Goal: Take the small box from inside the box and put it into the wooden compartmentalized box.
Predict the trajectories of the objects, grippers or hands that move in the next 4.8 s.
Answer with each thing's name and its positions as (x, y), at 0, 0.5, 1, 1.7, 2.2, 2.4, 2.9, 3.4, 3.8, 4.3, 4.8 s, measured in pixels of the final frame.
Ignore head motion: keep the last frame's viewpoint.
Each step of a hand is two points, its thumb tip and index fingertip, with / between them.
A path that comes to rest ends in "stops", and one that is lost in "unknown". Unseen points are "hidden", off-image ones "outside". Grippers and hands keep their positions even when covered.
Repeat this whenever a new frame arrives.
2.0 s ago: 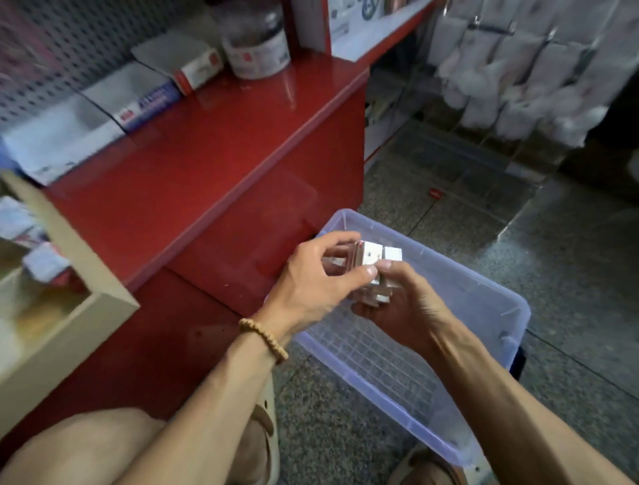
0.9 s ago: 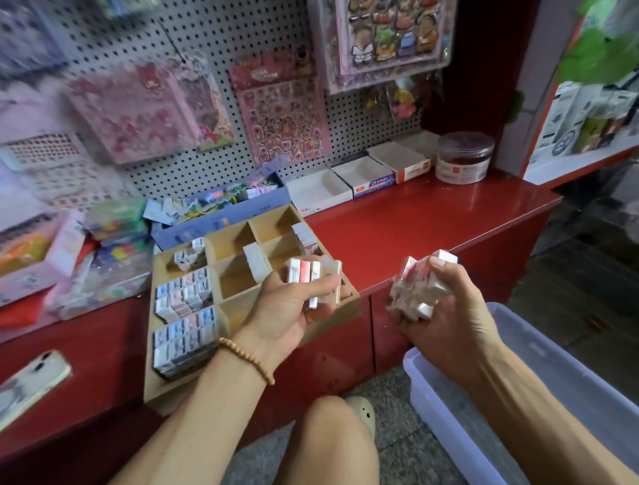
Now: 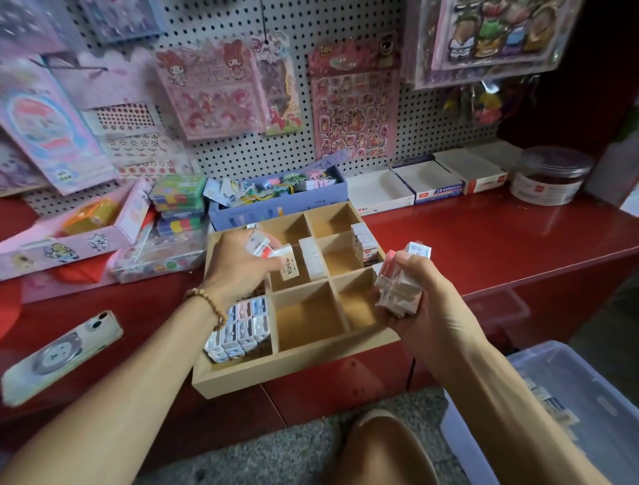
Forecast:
small stack of eraser boxes: (270, 252) (284, 240) (277, 246) (338, 274) (297, 261) (274, 250) (288, 241) (304, 253) (309, 286) (289, 269) (281, 254)
handful of small eraser boxes: (401, 280) (359, 260) (372, 260) (459, 275) (417, 268) (393, 259) (362, 236) (416, 245) (406, 253) (410, 254) (412, 255)
left hand: (284, 265)/(279, 253) (291, 250)/(286, 245) (270, 207)/(295, 236) (351, 264)/(351, 257) (315, 255)/(312, 245) (291, 253)/(282, 240) (300, 248)/(295, 238) (328, 265)/(317, 260) (323, 293)/(306, 280) (324, 279)/(298, 265) (287, 266)/(293, 237)
right hand: (389, 258)/(382, 259) (351, 236)/(337, 242) (363, 234)/(348, 241) (452, 244)/(447, 254) (404, 242)/(402, 249) (382, 234)/(377, 240) (347, 211)/(348, 219) (408, 221)/(404, 229) (399, 229)/(394, 235) (403, 229)/(399, 234) (407, 229)/(403, 236)

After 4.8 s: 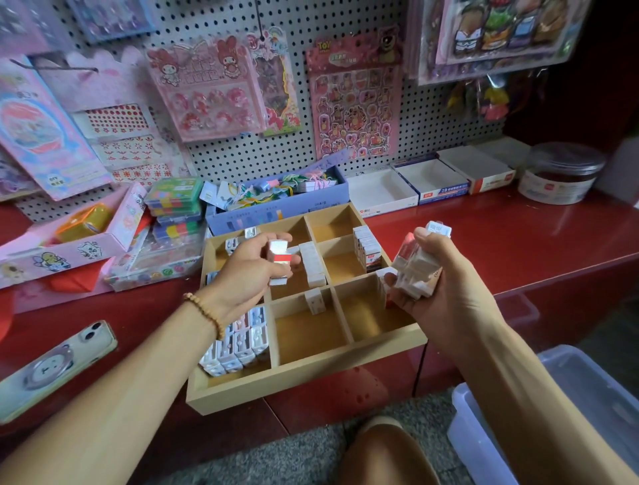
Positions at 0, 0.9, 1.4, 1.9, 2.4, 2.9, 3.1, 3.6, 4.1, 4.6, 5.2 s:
small stack of eraser boxes: (280, 261) (389, 274) (395, 286) (381, 260) (372, 252) (375, 253) hidden hidden hidden hidden hidden
handful of small eraser boxes: (419, 262) (514, 359) (532, 357) (514, 351) (469, 296) (458, 283) (434, 272) (359, 277) (373, 289) (433, 304) (482, 320)
small red and white box: hidden hidden hidden hidden hidden hidden (417, 253) (334, 258) (269, 261) (333, 273) (394, 302)
left hand: (286, 273)/(292, 243) (412, 288)/(403, 277) (407, 300)/(409, 280) (405, 245)/(400, 254) (372, 249)/(370, 243) (380, 240)/(371, 231) (414, 281)/(406, 234) (351, 290)/(351, 246) (278, 257)/(279, 247) (339, 273)/(338, 264) (404, 302)/(397, 293)
right hand: (413, 235)/(408, 241) (505, 342)/(488, 330) (540, 339)/(499, 327) (519, 335)/(478, 324) (457, 270)/(444, 272) (452, 259)/(438, 262) (440, 249)/(412, 257) (376, 231)/(329, 248) (398, 248)/(364, 266) (463, 265)/(422, 280) (522, 282)/(484, 303)

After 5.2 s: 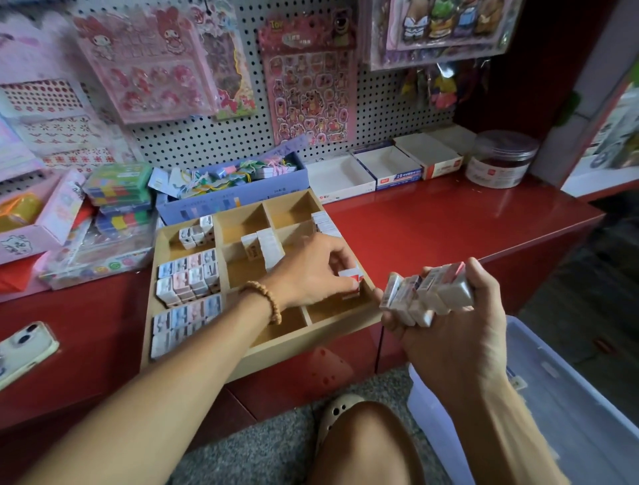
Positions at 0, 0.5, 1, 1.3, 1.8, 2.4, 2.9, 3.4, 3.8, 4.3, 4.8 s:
handful of small eraser boxes: (425, 294) (416, 294) (319, 297) (314, 296) (327, 289) (338, 296) (349, 299) (372, 300) (419, 313) (430, 331) (427, 334)
pair of small white and red boxes: hidden (447, 280) (349, 262) (313, 242) (258, 228) (248, 282) (273, 282) (268, 271) (323, 273) (364, 289) (372, 299)
small beige box: hidden hidden hidden hidden (333, 266) (347, 274) (360, 278) (384, 280) (440, 294) (451, 313) (443, 317)
left hand: (359, 282)/(352, 275) (363, 256)/(358, 253) (355, 289)/(354, 242) (323, 271)/(320, 230) (272, 247)/(275, 216) (265, 296)/(256, 281) (290, 290)/(274, 278) (294, 271)/(279, 274) (329, 265)/(337, 256) (370, 293)/(369, 282) (400, 275)/(398, 275)
right hand: (460, 257)/(427, 278) (442, 261)/(391, 268) (363, 236)/(293, 265) (318, 247)/(283, 263) (332, 248)/(314, 266) (345, 255)/(319, 273) (356, 258)/(329, 271) (385, 261)/(358, 280) (432, 272)/(412, 293) (435, 293)/(416, 302) (434, 295)/(400, 304)

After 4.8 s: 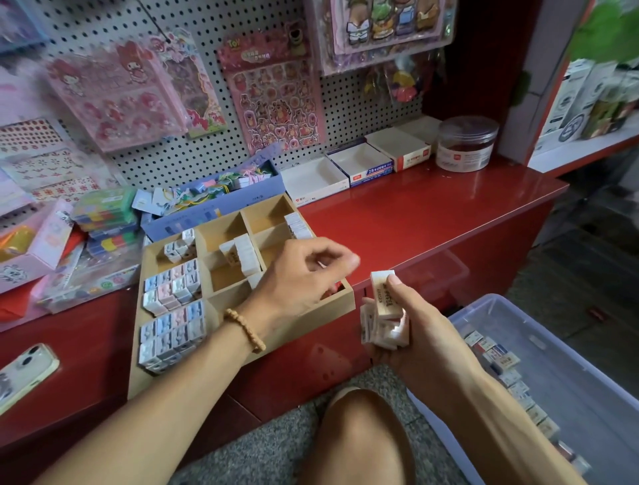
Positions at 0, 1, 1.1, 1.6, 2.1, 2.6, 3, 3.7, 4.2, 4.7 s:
handful of small eraser boxes: (384, 314) (289, 278) (289, 278) (290, 279) (304, 291) (385, 304) (390, 301) (390, 301) (381, 300) (325, 293)
small beige box: (385, 294) (210, 253) (213, 252) (223, 254) (199, 250) hidden hidden hidden hidden hidden
small red and white box: hidden (279, 266) (280, 266) (281, 266) (293, 270) (320, 275) (333, 275) (337, 280) (332, 286) hidden
small beige box: hidden hidden hidden hidden hidden (390, 303) (396, 299) (394, 296) (384, 293) (320, 274)
left hand: (355, 262)/(355, 263) (217, 254)/(212, 248) (223, 253)/(217, 248) (228, 252)/(222, 243) (294, 279)/(302, 248) (318, 275)/(325, 258) (332, 278)/(340, 265) (338, 269)/(338, 284) (343, 282)/(329, 283) (323, 270)/(325, 263)
right hand: (383, 276)/(362, 290) (284, 252)/(286, 263) (282, 252)/(284, 262) (284, 251)/(284, 261) (292, 261)/(292, 271) (389, 311)/(371, 281) (387, 300)/(380, 280) (382, 291)/(369, 280) (372, 291)/(358, 282) (310, 280)/(305, 269)

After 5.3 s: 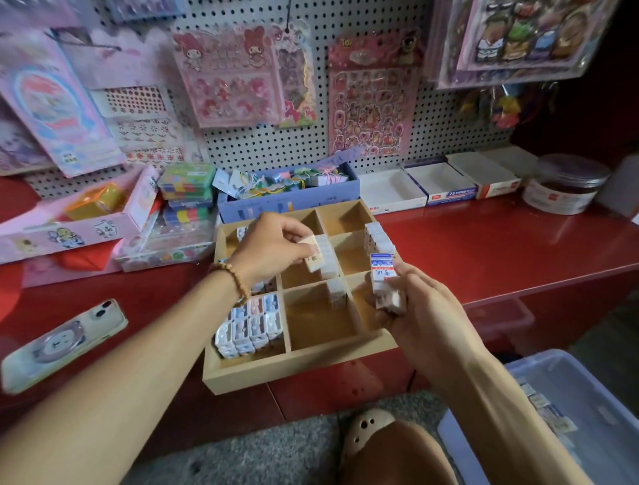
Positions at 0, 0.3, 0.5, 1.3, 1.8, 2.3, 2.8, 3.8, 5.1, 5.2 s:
handful of small eraser boxes: (386, 285) (387, 285) (387, 284) (404, 287) (451, 289) (460, 290) (441, 283) (386, 286) (349, 288) (343, 292)
small blue and white box: (382, 270) (383, 270) (383, 270) (384, 260) (388, 248) (390, 256) stops
small beige box: hidden hidden hidden hidden (455, 287) (466, 288) (444, 277) (304, 258) hidden hidden
left hand: (314, 251)/(317, 240) (309, 250)/(306, 244) (311, 254)/(308, 245) (387, 259)/(389, 253) (390, 246)/(388, 240) (389, 245)/(387, 249) (428, 239)/(425, 255) (311, 259)/(303, 251) (354, 283)/(360, 272) (347, 288)/(352, 278)
right hand: (382, 277)/(366, 264) (382, 279)/(367, 259) (382, 282)/(366, 259) (396, 276)/(397, 253) (438, 288)/(435, 272) (452, 290)/(445, 278) (437, 283)/(426, 273) (379, 286)/(388, 281) (416, 310)/(408, 307) (431, 324)/(423, 321)

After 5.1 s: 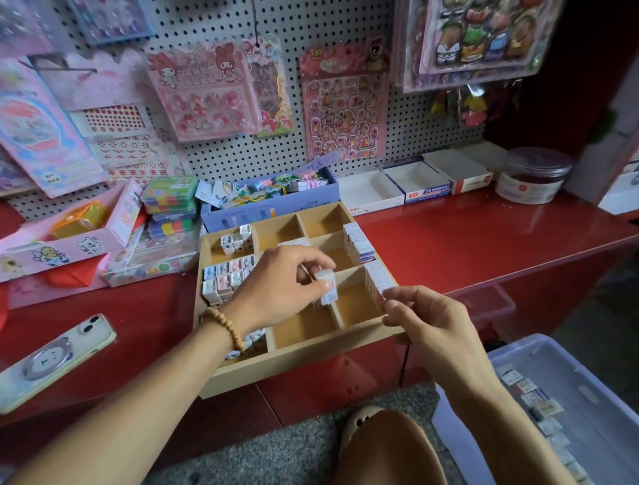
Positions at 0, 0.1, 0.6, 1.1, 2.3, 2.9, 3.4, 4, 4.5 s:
bunch of small beige, red and white boxes: hidden hidden hidden hidden outside outside (580, 476) (568, 461) (558, 458)
left hand: (330, 280)/(335, 270) (325, 286)/(329, 277) (326, 299)/(330, 280) (360, 285)/(360, 269) (546, 472)/(532, 459) (532, 461)/(521, 458) stops
right hand: (388, 302)/(380, 300) (402, 315)/(395, 312) (445, 343)/(436, 333) (472, 335)/(463, 324) (561, 473)/(565, 476) (569, 470)/outside (561, 455)/outside (548, 452)/(561, 463) (539, 451)/(553, 467)

